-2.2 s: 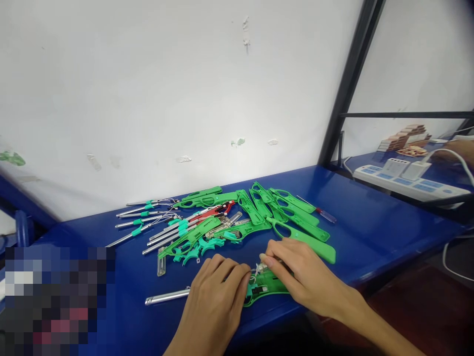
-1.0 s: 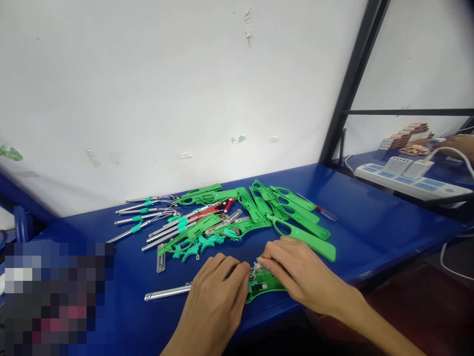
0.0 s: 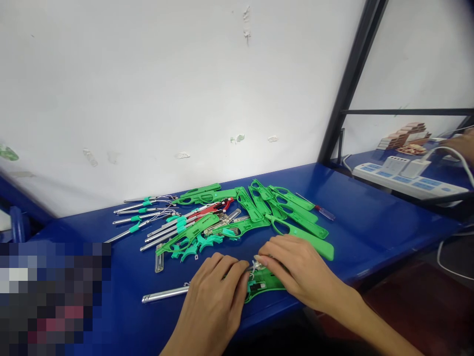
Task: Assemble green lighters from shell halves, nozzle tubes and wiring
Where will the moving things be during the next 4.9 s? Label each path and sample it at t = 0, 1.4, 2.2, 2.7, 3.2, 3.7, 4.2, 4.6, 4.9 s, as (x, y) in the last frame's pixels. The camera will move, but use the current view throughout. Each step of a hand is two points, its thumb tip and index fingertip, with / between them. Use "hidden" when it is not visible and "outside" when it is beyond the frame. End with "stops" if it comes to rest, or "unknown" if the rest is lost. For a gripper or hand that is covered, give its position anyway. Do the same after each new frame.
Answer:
green lighter body with metal nozzle: (250, 288) (253, 284) (251, 279) (249, 279) (249, 279) (248, 279) (240, 284) (240, 284) (237, 290)
green shell cover half: (304, 238) (304, 238) (304, 238) (305, 236) (309, 221) (329, 216) (301, 228) (253, 269) (253, 278)
clear fuel cartridge: (257, 264) (268, 275) (272, 268) (272, 268) (272, 268) (272, 268) (272, 268) hidden hidden
left hand: (244, 273)/(252, 269) (254, 288)/(260, 282) (246, 292)/(257, 284) (247, 290)/(256, 277) (246, 289)/(255, 276) (247, 289)/(255, 276) (203, 270)/(214, 257) (195, 276)/(204, 249) (205, 292)/(211, 263)
right hand: (259, 257)/(261, 266) (277, 276)/(260, 275) (297, 245)/(286, 237) (312, 253)/(308, 234) (332, 234)/(327, 226) (344, 229)/(312, 224) (311, 252)/(298, 234) (282, 282)/(259, 264) (283, 293)/(261, 274)

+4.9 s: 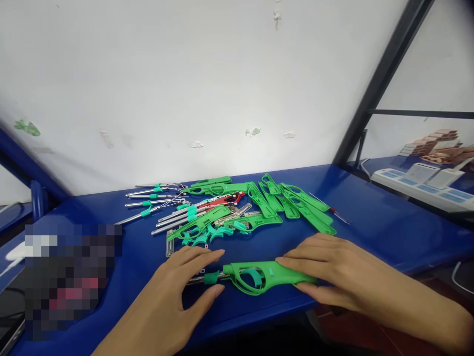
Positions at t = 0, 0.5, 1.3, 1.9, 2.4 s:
green lighter body with metal nozzle: (246, 282) (245, 279) (245, 279) (246, 278) (251, 269)
green shell cover half: (270, 272) (267, 274) (266, 273) (269, 273) (278, 263)
left hand: (216, 281)/(222, 253) (211, 278)/(217, 279) (227, 269)/(237, 277) (222, 271)/(236, 276) (219, 273)/(237, 257)
right hand: (296, 291)/(273, 269) (292, 290)/(267, 268) (292, 283)/(267, 268) (290, 279)/(265, 265) (285, 261)/(276, 248)

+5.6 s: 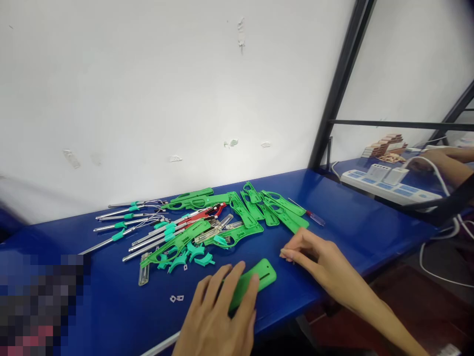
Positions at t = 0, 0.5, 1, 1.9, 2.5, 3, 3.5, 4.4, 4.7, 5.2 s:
green lighter body with metal nozzle: (234, 295) (250, 285) (259, 282) (260, 282) (264, 282) (254, 286) (252, 285) stops
green shell cover half: (248, 281) (259, 278) (266, 279) (266, 278) (270, 278) (260, 279) stops
red-handled screwdriver: (309, 214) (309, 214) (309, 214) (309, 214) (310, 213) (337, 197) (322, 207) (278, 234) stops
small metal screw: (281, 255) (266, 253) (264, 263) (266, 263) hidden hidden hidden hidden hidden hidden
left hand: (238, 301)/(254, 274) (245, 301)/(270, 272) (250, 296)/(263, 284) (250, 295)/(263, 283) (249, 297)/(269, 265) (250, 311)/(270, 272) (247, 301)/(269, 271) stops
right hand: (282, 249)/(287, 255) (266, 252)/(267, 256) (265, 257)/(263, 267) (269, 255)/(264, 259) (309, 220)/(315, 218) (345, 199)/(353, 205) unknown

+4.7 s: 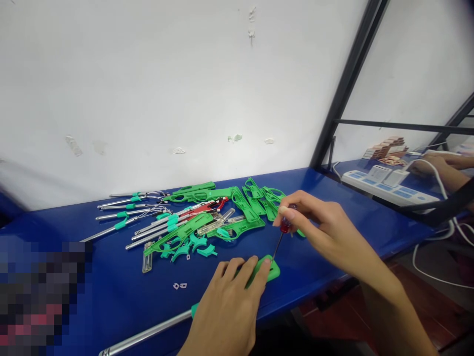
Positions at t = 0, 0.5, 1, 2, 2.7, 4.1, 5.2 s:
green lighter body with metal nozzle: (256, 273) (255, 273) (255, 273) (255, 273) (255, 274) (261, 276) (240, 279)
green shell cover half: (261, 269) (261, 268) (261, 268) (261, 269) (260, 271) (265, 272) (251, 275)
left hand: (244, 291)/(270, 263) (245, 292)/(270, 263) (245, 291)/(270, 262) (243, 287)/(268, 262) (242, 286)/(267, 262) (251, 301)/(260, 275) (247, 286)/(249, 268)
right hand: (279, 210)/(278, 219) (277, 211)/(276, 221) (277, 211)/(275, 219) (283, 226)/(260, 211) (275, 222)/(264, 211) (279, 238)/(269, 221) (277, 218)/(276, 216)

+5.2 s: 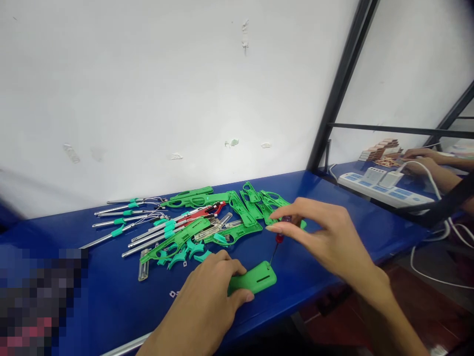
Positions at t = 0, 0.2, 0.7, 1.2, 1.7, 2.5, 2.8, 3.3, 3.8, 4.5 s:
green lighter body with metal nozzle: (237, 285) (236, 284) (236, 285) (237, 284) (248, 285) (225, 262) (224, 243) (235, 239) (247, 201) (218, 220)
green shell cover half: (248, 281) (249, 280) (248, 280) (249, 281) (254, 282) (241, 257) (243, 245) (255, 249) (262, 215) (242, 234)
red-handled screwdriver: (279, 238) (273, 243) (279, 244) (279, 242) (279, 227) hidden hidden hidden hidden hidden
left hand: (245, 292)/(247, 274) (246, 292)/(248, 275) (243, 292)/(247, 276) (246, 292)/(248, 276) (235, 297)/(247, 287) (217, 268)/(244, 230) (208, 249)/(226, 235) (210, 246)/(234, 232) (235, 252)/(250, 238) (232, 223)/(227, 212)
right hand: (272, 223)/(271, 221) (275, 229)/(251, 216) (281, 237)/(273, 234) (280, 235)/(271, 236) (284, 225)/(282, 222) (269, 264)/(253, 238) (273, 246)/(258, 229) (266, 269)/(229, 221) (260, 226)/(258, 186) (257, 236)/(230, 202)

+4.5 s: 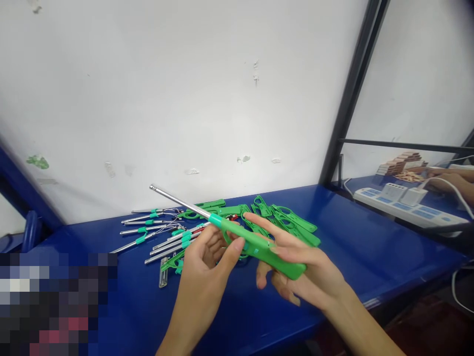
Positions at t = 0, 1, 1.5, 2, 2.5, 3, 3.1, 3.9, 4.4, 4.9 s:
green lighter body with metal nozzle: (236, 232) (228, 243) (235, 248) (238, 246) (238, 244) (237, 243) (237, 243) (233, 243) (231, 251) (233, 248)
green shell cover half: (257, 247) (247, 251) (261, 262) (264, 267) (262, 263) (260, 261) (262, 262) (256, 262) (249, 270) (249, 267)
left hand: (249, 236)/(242, 225) (248, 248)/(240, 239) (219, 226)/(227, 229) (221, 224)/(236, 229) (221, 221)/(235, 221) (222, 221)/(236, 220) (223, 221)/(237, 221) (218, 220)/(233, 220) (219, 224)/(223, 222) (226, 235)/(234, 226)
right hand: (271, 249)/(245, 216) (248, 265)/(262, 283) (289, 271)/(239, 237) (293, 320)/(251, 253) (285, 303)/(260, 254) (283, 303)/(251, 243) (286, 305)/(257, 249) (281, 307)/(249, 243) (248, 258)/(243, 280) (253, 251)/(245, 281)

